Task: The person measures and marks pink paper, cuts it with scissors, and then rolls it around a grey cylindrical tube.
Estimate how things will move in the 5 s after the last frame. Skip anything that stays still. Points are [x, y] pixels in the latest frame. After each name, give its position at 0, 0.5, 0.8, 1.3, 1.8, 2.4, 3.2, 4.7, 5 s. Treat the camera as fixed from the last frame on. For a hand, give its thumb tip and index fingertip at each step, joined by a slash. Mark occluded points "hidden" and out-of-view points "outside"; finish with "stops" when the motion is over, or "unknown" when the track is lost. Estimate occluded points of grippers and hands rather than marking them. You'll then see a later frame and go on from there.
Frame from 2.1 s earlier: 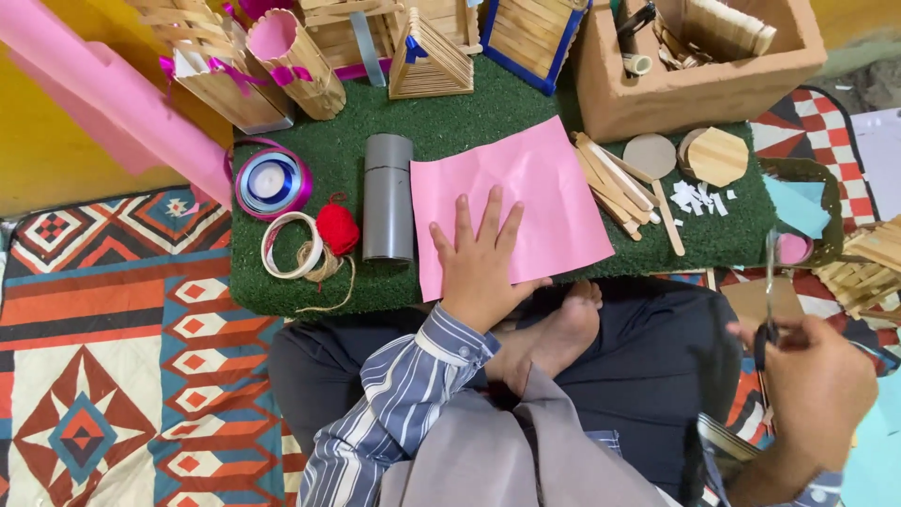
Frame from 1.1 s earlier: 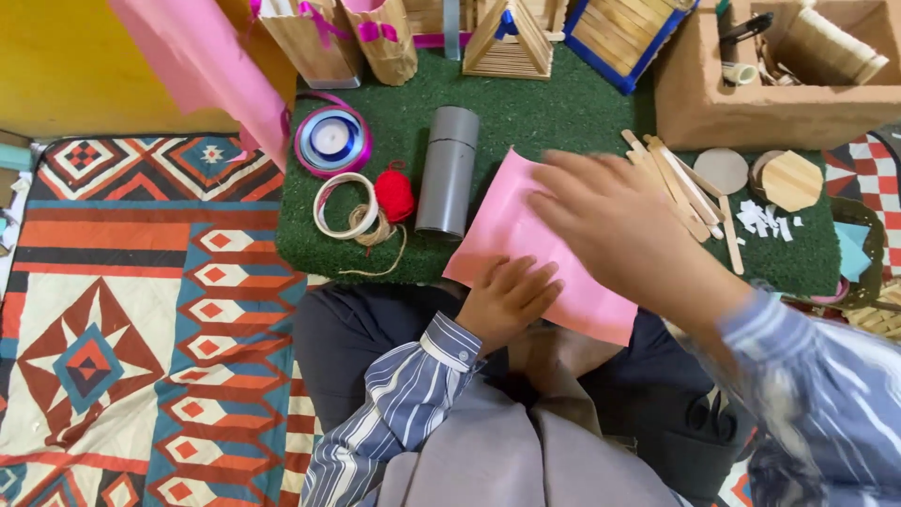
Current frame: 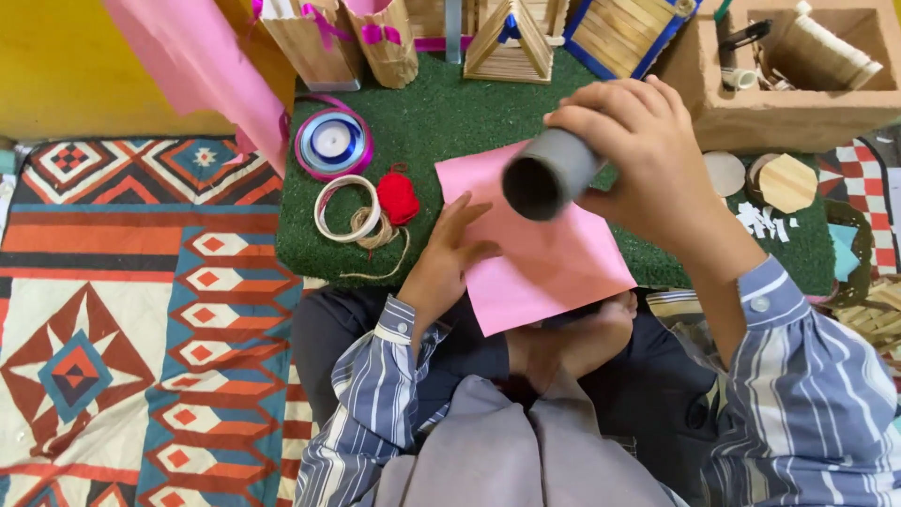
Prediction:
pink paper sheet: [535, 242] [548, 250] [546, 251] [550, 255] [550, 253] [549, 250] [546, 249] [545, 244] [536, 237]
grey cylindrical tube: [553, 172] [521, 186] [518, 185] [520, 187] [523, 188] [528, 194] [539, 195] [545, 224] [538, 219]
left hand: [494, 257]/[496, 239] [451, 263]/[478, 241] [496, 219]/[436, 161] [503, 219]/[461, 162] [495, 213]/[465, 160] [480, 196]/[462, 152] [513, 213]/[475, 167] [509, 233]/[504, 203] [504, 225]/[504, 196]
right hand: [573, 185]/[551, 120] [530, 222]/[511, 159] [521, 225]/[501, 154] [565, 209]/[568, 102] [571, 204]/[570, 147] [570, 216]/[570, 156] [560, 224]/[571, 161] [561, 232]/[578, 203] [558, 229]/[564, 202]

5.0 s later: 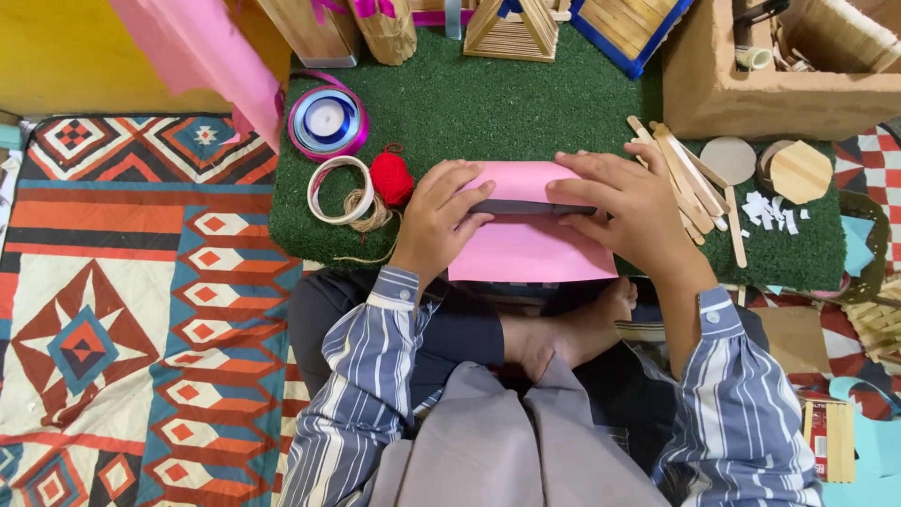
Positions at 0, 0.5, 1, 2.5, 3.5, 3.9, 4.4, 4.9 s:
pink paper sheet: [529, 225] [523, 221] [515, 213] [537, 206] [535, 208] [535, 214] [535, 209] [547, 205]
grey cylindrical tube: [532, 206] [522, 206] [518, 220] hidden hidden hidden hidden hidden
left hand: [497, 213]/[495, 183] [491, 217]/[479, 174] [489, 222]/[486, 202] [475, 239]/[469, 240] [475, 230]/[461, 204] [492, 254]/[471, 210] [484, 240]/[451, 199] [482, 239]/[465, 236]
right hand: [553, 216]/[558, 188] [549, 213]/[556, 194] [542, 213]/[540, 191] [591, 226]/[611, 225] [588, 237]/[611, 234] [587, 234]/[611, 233] [603, 223]/[609, 229] [607, 227]/[621, 227]

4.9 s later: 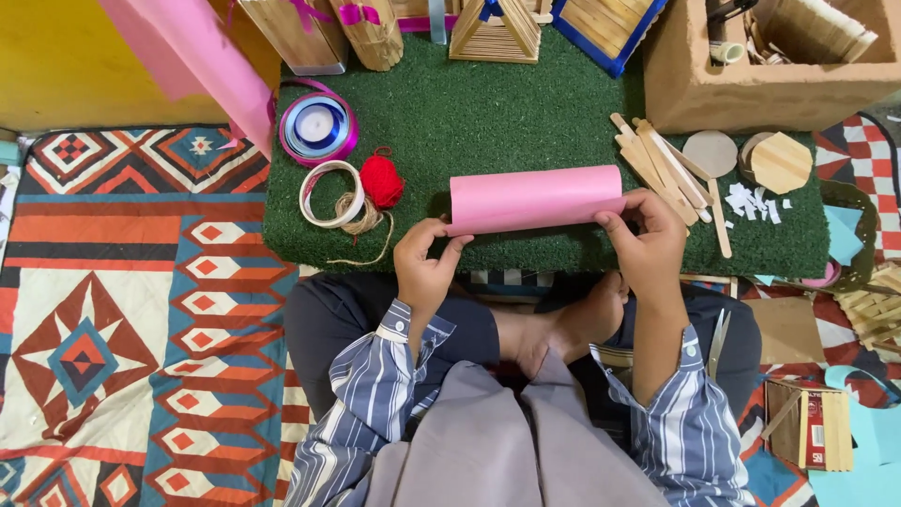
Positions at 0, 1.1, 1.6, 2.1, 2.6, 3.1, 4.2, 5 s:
pink paper sheet: [535, 199] [528, 197] [523, 222] [506, 212] [494, 194] [486, 191] [493, 186] [499, 192]
grey cylindrical tube: hidden [574, 154] [545, 162] [529, 167] [532, 155] [533, 155] [536, 147] [540, 150]
left hand: [473, 234]/[456, 231] [457, 268]/[475, 260] [457, 290]/[479, 282] [442, 278]/[441, 281] [432, 245]/[441, 240] [544, 283]/[558, 233] [530, 258]/[538, 190] [536, 246]/[552, 160]
right hand: [595, 218]/[609, 217] [632, 178]/[658, 160] [601, 192]/[620, 144] [575, 210]/[578, 147] [565, 213]/[581, 161] [560, 207]/[585, 160] [566, 203]/[589, 148] [567, 205]/[592, 150]

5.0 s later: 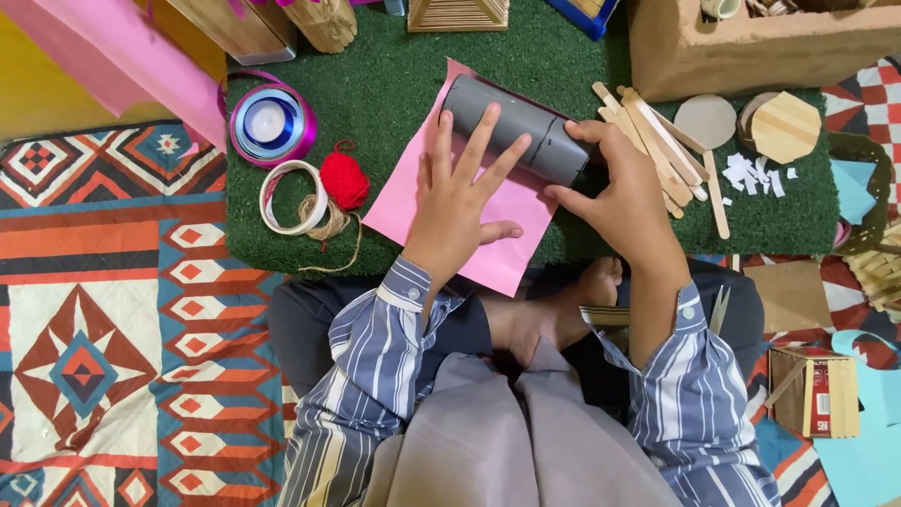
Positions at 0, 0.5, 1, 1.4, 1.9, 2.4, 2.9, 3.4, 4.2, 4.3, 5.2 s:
pink paper sheet: [472, 180] [474, 177] [470, 182] [470, 181] [476, 179] [480, 187] [483, 185] [485, 176] [483, 129] stops
grey cylindrical tube: [514, 130] [516, 129] [514, 132] [516, 132] [515, 133] [514, 148] [519, 142] [520, 125] [483, 200] [484, 205] [482, 211]
left hand: [518, 235]/[528, 140] [524, 235]/[528, 138] [529, 207]/[538, 131] [535, 205]/[542, 128] [497, 196]/[516, 144] [516, 180]/[524, 146] [500, 181]/[515, 124] [509, 261]/[497, 180] [423, 217]/[439, 168] [435, 225]/[453, 175] [469, 240]/[454, 183]
right hand: [548, 191]/[572, 127] [548, 184]/[599, 103] [551, 187]/[579, 124] [546, 195]/[581, 129] [547, 188]/[579, 130] [550, 201]/[572, 144] [560, 195]/[581, 134] [546, 169]/[580, 106] [517, 233]/[533, 185] [520, 238]/[536, 190] [532, 239]/[535, 204]

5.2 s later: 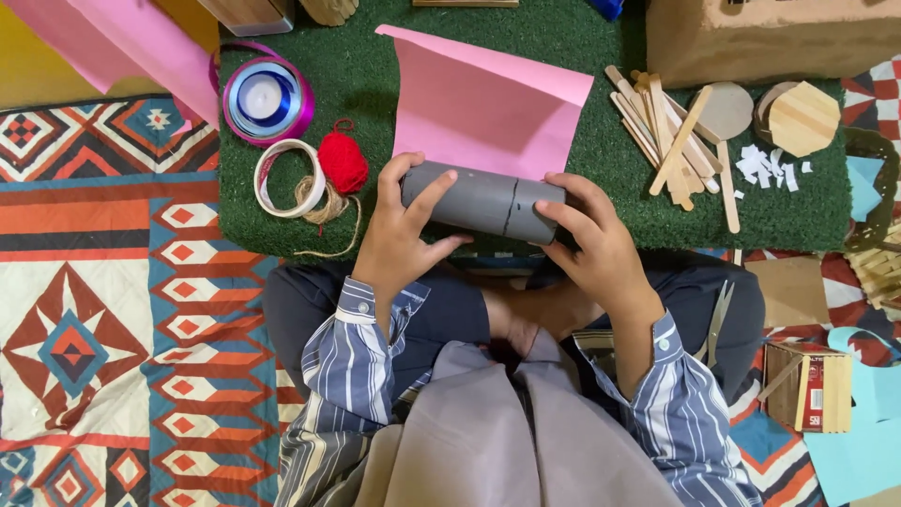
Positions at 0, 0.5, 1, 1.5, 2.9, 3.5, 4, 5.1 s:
pink paper sheet: [484, 120] [484, 122] [483, 117] [485, 111] [504, 114] [506, 117] [512, 109] [500, 130]
grey cylindrical tube: [483, 201] [485, 202] [488, 201] [486, 193] [505, 160] [532, 121] hidden hidden
left hand: [468, 232]/[454, 172] [466, 223]/[455, 167] [460, 221]/[440, 166] [476, 216]/[484, 172] [498, 188]/[494, 120] [494, 109]/[496, 105] [501, 68]/[497, 75] [537, 109]/[520, 116]
right hand: [533, 232]/[538, 196] [536, 231]/[540, 191] [537, 230]/[541, 189] [535, 225]/[545, 177] [536, 201]/[564, 148] [566, 155]/[593, 128] [571, 171]/[579, 109] [578, 163]/[583, 125]

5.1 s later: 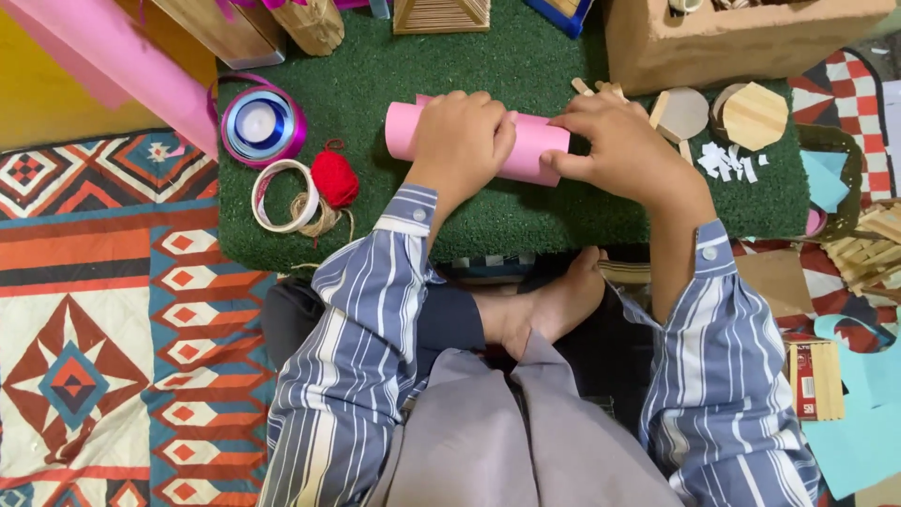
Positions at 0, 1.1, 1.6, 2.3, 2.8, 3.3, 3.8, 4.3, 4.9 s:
pink paper sheet: [479, 141] [473, 176] [468, 176] [471, 186] [443, 223] [503, 195] [502, 189] [502, 189] [492, 184]
grey cylindrical tube: hidden hidden hidden hidden [420, 221] [499, 192] [496, 185] stops
left hand: [508, 119]/[495, 127] [500, 194]/[495, 150] [503, 203]/[503, 154] [501, 219]/[488, 182] [527, 262]/[503, 208] [522, 241]/[490, 174] [523, 238]/[490, 179] [525, 238]/[490, 180] [525, 225]/[478, 173]
right hand: [550, 167]/[554, 134] [531, 212]/[564, 149] [521, 217]/[550, 162] [522, 235]/[548, 183] [493, 271]/[521, 220] [501, 252]/[504, 221] [519, 243]/[512, 207] [525, 226]/[518, 217] [501, 240]/[513, 217]

